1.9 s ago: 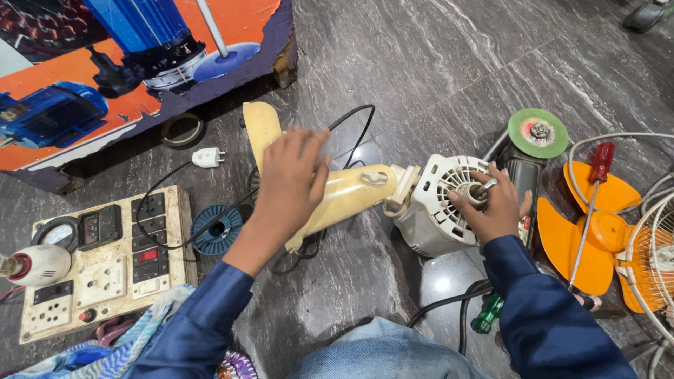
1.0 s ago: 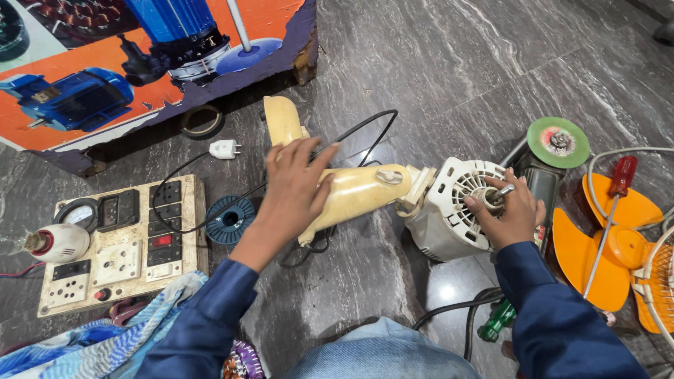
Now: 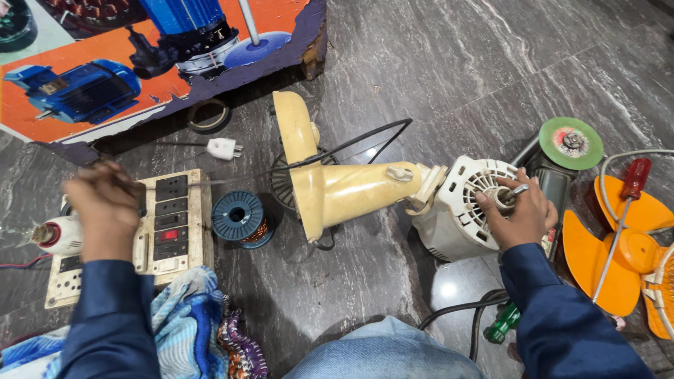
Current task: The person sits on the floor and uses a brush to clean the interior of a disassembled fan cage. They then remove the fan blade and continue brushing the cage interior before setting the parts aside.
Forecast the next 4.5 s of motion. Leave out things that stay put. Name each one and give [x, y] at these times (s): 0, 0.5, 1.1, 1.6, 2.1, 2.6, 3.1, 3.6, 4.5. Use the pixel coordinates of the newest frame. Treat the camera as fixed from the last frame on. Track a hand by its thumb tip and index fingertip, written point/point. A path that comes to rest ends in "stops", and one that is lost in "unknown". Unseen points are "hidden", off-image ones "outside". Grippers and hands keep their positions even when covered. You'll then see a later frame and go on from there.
cream table fan body with white motor: [386, 183] [389, 183] [396, 184] [403, 187] [413, 183] [415, 183] [421, 185] [425, 187] [424, 190]
white plug with black cord: [222, 148] [84, 209] [115, 248] [141, 248] [74, 258] [55, 275] [61, 280] stops
left hand: [91, 156]/[97, 157] [112, 193]/[87, 179] [153, 264]/[128, 229] [158, 256]/[143, 228] [107, 271]/[85, 240] [38, 274]/[24, 251] [51, 273]/[40, 260] [67, 270]/[51, 260] [121, 238]/[102, 223]
right hand: [476, 196]/[498, 179] [483, 198]/[501, 182] [486, 200]/[506, 186] [493, 206]/[512, 189] [502, 202]/[521, 190] [502, 197]/[520, 185] [509, 199]/[525, 189] [516, 204]/[531, 193] [515, 205]/[524, 195]

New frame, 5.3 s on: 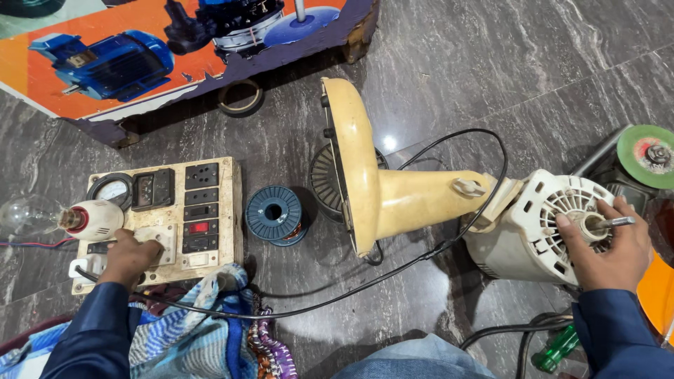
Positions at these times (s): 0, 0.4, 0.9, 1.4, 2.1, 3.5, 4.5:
cream table fan body with white motor: [456, 196] [445, 196] [429, 193] [427, 190] [422, 188] [417, 183] [419, 183]
left hand: [168, 234]/[131, 229] [170, 219]/[144, 221] [421, 264]/[420, 253] [577, 253]/[581, 234] [560, 218]/[572, 204] [555, 220]/[561, 202] [562, 218]/[566, 196]
right hand: [565, 228]/[601, 216] [552, 225]/[592, 213] [545, 233]/[572, 208] [539, 230]/[565, 208] [518, 231]/[544, 201] [511, 225]/[537, 198] [511, 226]/[538, 200]

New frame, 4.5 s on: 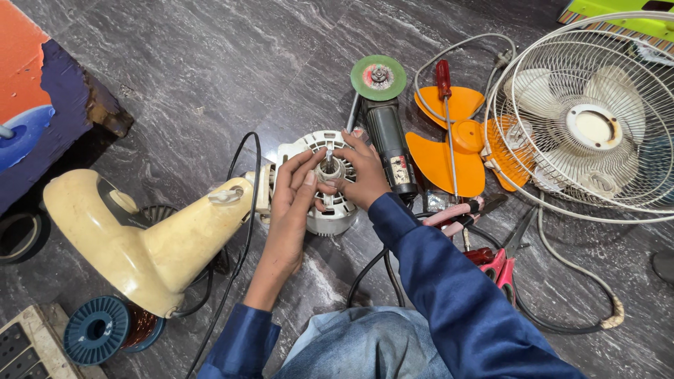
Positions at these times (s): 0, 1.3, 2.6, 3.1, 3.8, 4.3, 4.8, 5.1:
cream table fan body with white motor: [219, 210] [220, 209] [237, 205] stops
left hand: [310, 174]/[314, 152] [327, 165]/[320, 130] [287, 222]/[285, 173] [284, 236]/[281, 192] [98, 234]/[60, 222] [86, 257]/[124, 242] [41, 188]/[106, 179] [71, 182]/[124, 187]
right hand: [332, 186]/[334, 155] [330, 188]/[332, 155] [338, 183]/[340, 152] [342, 181]/[344, 152] [346, 180]/[351, 147] [348, 177]/[353, 142] stops

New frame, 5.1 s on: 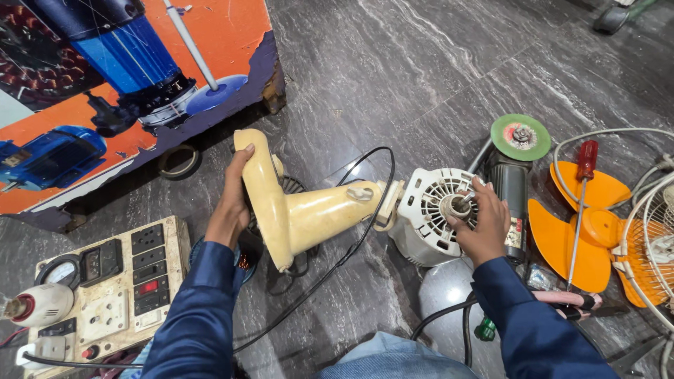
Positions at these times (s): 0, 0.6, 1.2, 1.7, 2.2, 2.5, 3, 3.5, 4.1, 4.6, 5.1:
cream table fan body with white motor: [349, 205] [356, 216] [355, 230] [353, 227] [354, 231] [358, 228] [357, 230] [349, 231] stops
left hand: [253, 137]/[277, 154] [246, 164]/[258, 161] [235, 202]/[245, 197] [212, 201]/[248, 195] [215, 207]/[244, 204] [221, 192]/[259, 194] [209, 213]/[247, 205] [217, 219]/[249, 219] [215, 211]/[255, 217] [214, 218]/[250, 225] [212, 222]/[252, 226]
right hand: [448, 218]/[470, 186] [462, 228]/[473, 200] [460, 229]/[469, 202] [457, 226]/[467, 201] [460, 225]/[468, 201] [463, 225]/[474, 201] [461, 226]/[471, 201] [455, 224]/[459, 197] [447, 224]/[454, 196] stops

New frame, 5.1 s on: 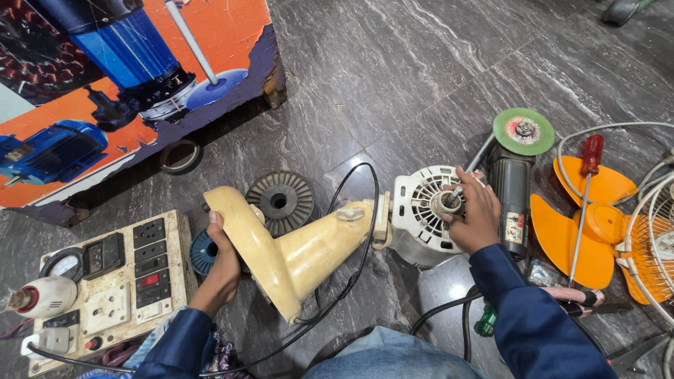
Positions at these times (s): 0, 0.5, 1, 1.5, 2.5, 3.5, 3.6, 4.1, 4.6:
left hand: [211, 217]/[253, 221] [211, 218]/[252, 229] [215, 228]/[255, 223] [223, 234]/[256, 230] [226, 215]/[259, 217] [226, 203]/[262, 207] [225, 204]/[259, 205] [224, 209]/[255, 209] [219, 206]/[253, 205]
right hand: [447, 218]/[450, 190] [444, 214]/[449, 187] [448, 216]/[461, 176] [449, 217]/[455, 186] stops

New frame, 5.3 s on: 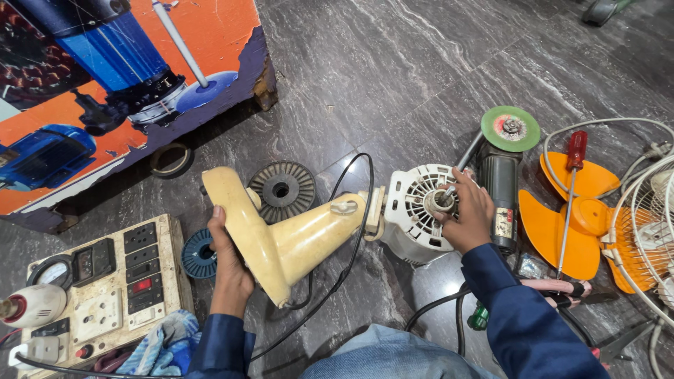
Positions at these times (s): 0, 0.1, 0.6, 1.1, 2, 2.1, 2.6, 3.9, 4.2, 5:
cream table fan body with white motor: [336, 218] [335, 220] [337, 223] [336, 224] [336, 227] [336, 227] [335, 225] [334, 200] [334, 202] [344, 202]
left hand: [218, 210]/[249, 212] [217, 214]/[249, 214] [215, 223]/[252, 220] [218, 231]/[251, 228] [222, 238]/[249, 232] [221, 236]/[248, 229] [218, 227]/[246, 224] [227, 161]/[252, 174] [222, 165]/[249, 172] [29, 348]/[14, 358]
right hand: [434, 216]/[444, 188] [432, 216]/[442, 189] [435, 216]/[444, 189] [436, 217]/[443, 189] [435, 218]/[443, 190] [436, 219]/[443, 191] [435, 215]/[442, 188] [432, 209]/[452, 185] [433, 210]/[452, 183] [446, 211]/[463, 173]

